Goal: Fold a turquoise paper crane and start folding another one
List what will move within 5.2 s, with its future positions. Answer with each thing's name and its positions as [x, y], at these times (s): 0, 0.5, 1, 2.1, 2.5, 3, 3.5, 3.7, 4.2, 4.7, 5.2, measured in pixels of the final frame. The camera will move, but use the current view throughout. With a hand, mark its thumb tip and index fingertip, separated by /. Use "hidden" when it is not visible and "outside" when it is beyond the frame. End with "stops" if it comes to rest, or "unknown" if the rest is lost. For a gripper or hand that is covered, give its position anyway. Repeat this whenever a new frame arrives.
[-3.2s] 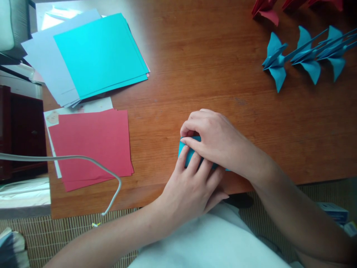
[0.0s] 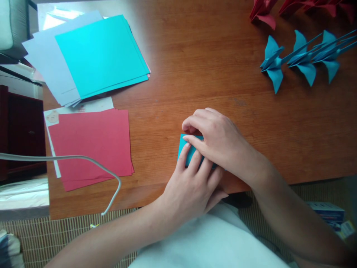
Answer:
turquoise creased origami sheet: [200, 153] [196, 152] [205, 149] stops
right hand: [188, 135]/[186, 135] [199, 131]/[192, 134] [235, 167]/[228, 153] [237, 148]/[240, 141] [243, 150]/[239, 152] [238, 161]/[231, 160] [247, 141]/[241, 145] stops

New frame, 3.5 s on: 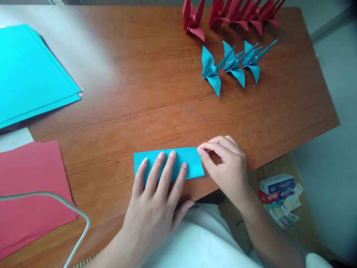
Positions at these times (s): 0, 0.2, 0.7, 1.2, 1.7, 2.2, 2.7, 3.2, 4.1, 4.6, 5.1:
turquoise creased origami sheet: [169, 164] [169, 164] [168, 164] [169, 164] [169, 164] [170, 164] [170, 165] [170, 166] [169, 167] [178, 165] [174, 163]
right hand: [203, 148]/[199, 153] [203, 148]/[199, 153] [203, 147]/[199, 153] [203, 148]/[199, 153] [202, 149]/[199, 153] [202, 149]/[199, 154] [201, 149]/[199, 153] [189, 157]/[183, 160] [174, 174]/[181, 153] [193, 174]/[206, 158] [199, 172]/[206, 155]

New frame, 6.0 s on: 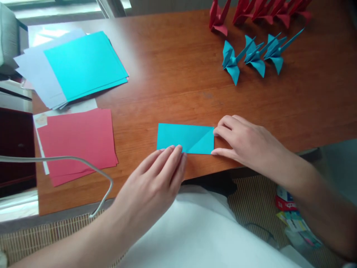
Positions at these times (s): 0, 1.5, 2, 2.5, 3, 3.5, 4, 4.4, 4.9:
turquoise creased origami sheet: [186, 139] [190, 137] [189, 137] [192, 137] [186, 149] [174, 146] [179, 144] [183, 157] [183, 159]
left hand: [177, 174]/[183, 158] [173, 178]/[159, 149] [184, 179]/[179, 153] [189, 179]/[183, 151] [165, 170]/[169, 151] [170, 172]/[168, 150] [170, 168]/[176, 146] [175, 198]/[179, 165] [159, 181]/[168, 173]
right hand: [215, 150]/[219, 139] [197, 177]/[204, 152] [204, 151]/[208, 129] [210, 147]/[208, 130] [190, 196]/[175, 164] [178, 175]/[170, 149] [192, 164]/[183, 146] [209, 172]/[192, 164] [209, 168]/[198, 163]

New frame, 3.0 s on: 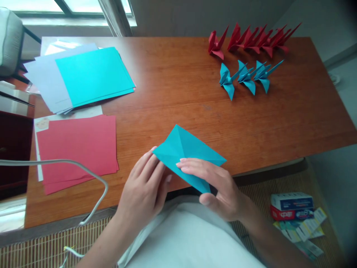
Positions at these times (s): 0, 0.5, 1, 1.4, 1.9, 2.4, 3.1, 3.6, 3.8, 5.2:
turquoise creased origami sheet: [189, 156] [178, 153] [181, 152] [184, 165] [184, 167] [181, 154] stops
left hand: [167, 178]/[172, 158] [172, 179]/[172, 157] [171, 175]/[178, 153] [176, 206]/[180, 172] [161, 188]/[170, 180] [190, 197]/[192, 171] [202, 190]/[196, 159] [201, 188]/[196, 158] [201, 189]/[196, 158] [201, 183]/[193, 156]
right hand: [196, 201]/[180, 170] [181, 181]/[174, 155] [193, 171]/[184, 154] [208, 180]/[193, 172] [210, 175]/[200, 170] [201, 154]/[203, 133] [199, 157]/[190, 147] [199, 156]/[190, 148] [199, 157]/[191, 148] [207, 151]/[202, 142]

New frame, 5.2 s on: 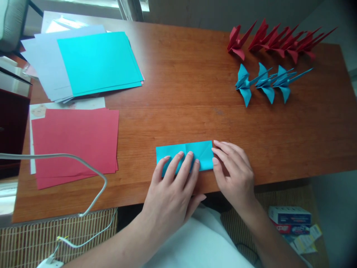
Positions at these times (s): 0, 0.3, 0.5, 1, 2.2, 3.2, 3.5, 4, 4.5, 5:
right hand: [215, 160]/[210, 150] [215, 161]/[209, 151] [215, 161]/[209, 152] [193, 147]/[187, 146] [186, 143]/[187, 147] [207, 167]/[199, 157] [207, 154]/[203, 143] [201, 149]/[203, 148] [206, 144]/[206, 147] [206, 143]/[205, 148]

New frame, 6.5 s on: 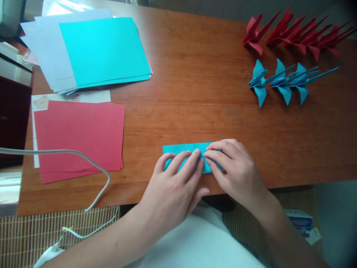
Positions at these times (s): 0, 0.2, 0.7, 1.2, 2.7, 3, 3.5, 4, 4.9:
left hand: [204, 185]/[204, 162] [190, 164]/[202, 161] [195, 169]/[199, 162] [192, 169]/[199, 161] [197, 204]/[193, 170] [198, 210]/[192, 171] [172, 209]/[169, 178] [172, 203]/[169, 174] [180, 185]/[180, 161]
right hand: [213, 157]/[205, 156] [210, 165]/[202, 162] [205, 188]/[195, 175] [242, 187]/[229, 170] [205, 191]/[198, 171] [200, 195]/[201, 171] [211, 191]/[217, 169] [221, 180]/[224, 161] [224, 167]/[231, 149]

